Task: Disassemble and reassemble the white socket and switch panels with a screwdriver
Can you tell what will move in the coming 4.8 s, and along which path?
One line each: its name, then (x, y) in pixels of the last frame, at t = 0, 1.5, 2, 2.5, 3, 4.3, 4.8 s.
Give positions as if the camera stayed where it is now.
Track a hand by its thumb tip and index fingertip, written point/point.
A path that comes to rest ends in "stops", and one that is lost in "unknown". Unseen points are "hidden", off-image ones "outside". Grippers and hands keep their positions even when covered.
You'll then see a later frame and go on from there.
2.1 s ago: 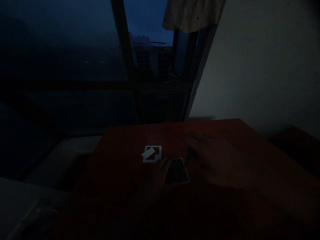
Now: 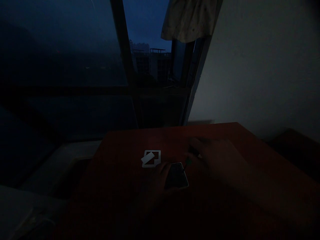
right hand: (192, 153)/(193, 151) (190, 161)/(190, 157) (197, 160)/(191, 155) (195, 160)/(189, 157) (190, 158)/(188, 152) (194, 165)/(191, 165) (194, 166)/(191, 165)

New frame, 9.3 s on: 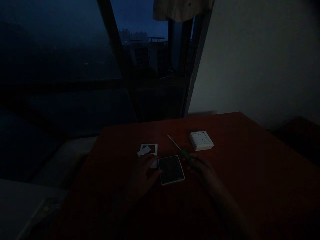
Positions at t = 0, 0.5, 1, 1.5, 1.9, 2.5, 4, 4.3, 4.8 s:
green-handled screwdriver: (185, 153) (189, 150) (182, 157) (181, 157) (183, 156) (170, 160) (163, 158) stops
left hand: (159, 170)/(160, 159) (168, 186)/(164, 159) (169, 187)/(165, 160) (170, 187)/(166, 160) (170, 187)/(166, 160) (170, 186)/(165, 159) stops
right hand: (193, 158)/(190, 156) (199, 148)/(195, 143) (192, 153)/(187, 150) (189, 152)/(184, 151) (190, 151)/(186, 150) (171, 157)/(171, 157) (160, 151)/(163, 145) (157, 155)/(159, 149) (161, 155)/(164, 149)

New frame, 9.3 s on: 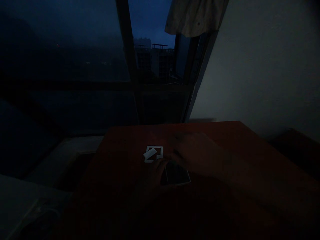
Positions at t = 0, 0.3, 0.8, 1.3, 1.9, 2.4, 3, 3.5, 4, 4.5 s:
green-handled screwdriver: (174, 159) (174, 160) (172, 160) (170, 160) (170, 155) (168, 155) (196, 157) (194, 163) (192, 168) (188, 161)
left hand: (174, 186)/(170, 160) (174, 186)/(170, 161) (175, 186)/(171, 160) (176, 185)/(171, 161) (176, 185)/(171, 160) (176, 187)/(171, 162) (173, 188)/(169, 162) (170, 188)/(167, 164) (166, 175)/(165, 158) (156, 168)/(160, 155)
right hand: (171, 153)/(174, 149) (172, 154)/(175, 149) (169, 155)/(172, 150) (172, 159)/(169, 153) (162, 151)/(175, 150) (168, 148)/(175, 151) (205, 151)/(204, 158) (197, 171)/(193, 172) (193, 172)/(188, 171) (184, 167)/(184, 164)

